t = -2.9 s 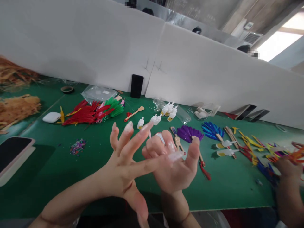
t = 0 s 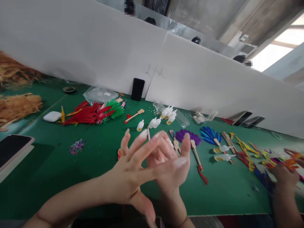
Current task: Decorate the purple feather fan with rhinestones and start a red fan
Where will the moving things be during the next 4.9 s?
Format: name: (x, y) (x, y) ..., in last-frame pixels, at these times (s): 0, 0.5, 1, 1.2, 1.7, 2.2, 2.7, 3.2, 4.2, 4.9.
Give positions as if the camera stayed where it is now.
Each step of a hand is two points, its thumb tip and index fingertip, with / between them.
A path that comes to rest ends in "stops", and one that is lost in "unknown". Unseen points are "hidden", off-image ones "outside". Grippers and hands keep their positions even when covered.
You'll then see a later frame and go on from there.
left hand: (161, 223)/(175, 169) (118, 157)/(148, 126) outside/(162, 191) unknown
right hand: (191, 134)/(171, 148) (278, 190)/(235, 143) (245, 204)/(207, 152) (230, 214)/(197, 164) (197, 210)/(172, 169) (175, 198)/(157, 169) (175, 199)/(156, 173) (187, 202)/(163, 170) (185, 202)/(161, 171) (190, 210)/(164, 178)

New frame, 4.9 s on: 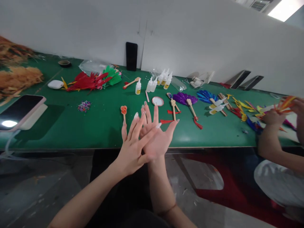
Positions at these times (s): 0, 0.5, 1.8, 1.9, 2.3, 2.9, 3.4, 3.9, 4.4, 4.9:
left hand: (155, 160)/(157, 129) (157, 156)/(159, 127) (138, 164)/(150, 130) unknown
right hand: (178, 119)/(157, 103) (178, 117)/(157, 101) (177, 117)/(158, 104) (175, 118)/(157, 105) (189, 127)/(174, 103) (191, 121)/(176, 99) (181, 118)/(166, 99) unknown

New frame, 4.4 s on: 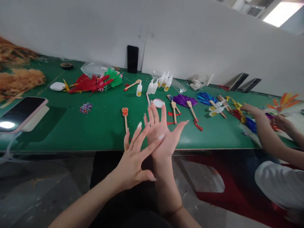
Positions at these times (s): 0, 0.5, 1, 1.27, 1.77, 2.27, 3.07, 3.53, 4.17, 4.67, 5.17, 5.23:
left hand: (157, 174)/(161, 133) (136, 158)/(152, 134) (126, 132)/(150, 131) (122, 144)/(151, 135) (146, 165)/(151, 132) (152, 170)/(151, 131) (132, 154)/(140, 130) (145, 150)/(149, 130) (152, 162)/(152, 133) (152, 166)/(154, 139) (144, 143)/(140, 136) (148, 144)/(139, 142)
right hand: (181, 119)/(160, 102) (173, 117)/(156, 106) (181, 121)/(166, 101) (180, 121)/(163, 98) (168, 120)/(152, 105) (164, 120)/(150, 107) (164, 116)/(147, 107) (161, 118)/(147, 109) (163, 120)/(147, 107) (167, 120)/(154, 109) (160, 118)/(145, 110) (161, 118)/(147, 109)

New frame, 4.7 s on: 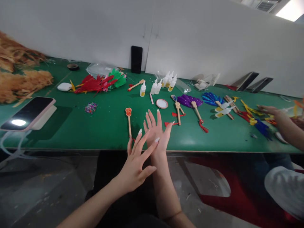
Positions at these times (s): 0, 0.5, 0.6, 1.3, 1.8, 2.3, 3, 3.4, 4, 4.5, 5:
left hand: (155, 168)/(157, 141) (147, 144)/(143, 137) (151, 145)/(142, 143) (153, 146)/(147, 154) (115, 123)/(112, 140) (80, 98)/(78, 106) (88, 96)/(83, 93) (90, 89)/(90, 89) (116, 92)/(115, 97) (98, 94)/(98, 85) (94, 86)/(98, 80)
right hand: (170, 121)/(157, 110) (163, 119)/(148, 111) (164, 119)/(150, 110) (165, 122)/(150, 110) (172, 121)/(158, 110) (183, 115)/(164, 111) (170, 116)/(161, 117) (167, 108)/(160, 109) (169, 99)/(169, 100) (164, 100)/(164, 101) (163, 100)/(162, 101)

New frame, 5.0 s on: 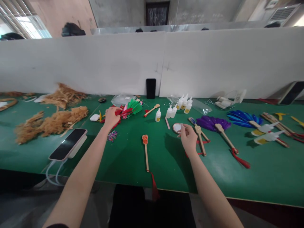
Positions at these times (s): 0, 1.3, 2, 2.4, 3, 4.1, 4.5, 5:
single red feather: (119, 112) (127, 126) (141, 124) (149, 129) (146, 131) (144, 128) (142, 127) (131, 123)
left hand: (118, 115)/(121, 109) (126, 124)/(123, 119) (144, 125)/(140, 118) (152, 129)/(152, 130) (151, 129)/(147, 139) (149, 128)/(147, 137) (147, 126)/(143, 134) (132, 119)/(133, 122)
right hand: (182, 126)/(181, 126) (182, 126)/(180, 126) (163, 134)/(162, 134) (153, 140)/(152, 144) (154, 141)/(154, 146) (154, 144)/(154, 146) (157, 141)/(157, 145) (163, 133)/(166, 143)

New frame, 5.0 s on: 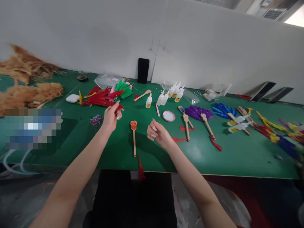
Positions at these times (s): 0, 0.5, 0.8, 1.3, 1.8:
single red feather: (118, 107) (117, 108) (117, 108) (119, 115) (120, 121)
left hand: (119, 103)/(120, 107) (119, 103)/(119, 110) (119, 104)/(119, 108) (126, 114)/(124, 117) (128, 120)/(121, 119)
right hand: (153, 119)/(155, 130) (154, 128)/(156, 125) (154, 130)/(156, 126) (134, 149)/(129, 147) (131, 149)/(125, 147)

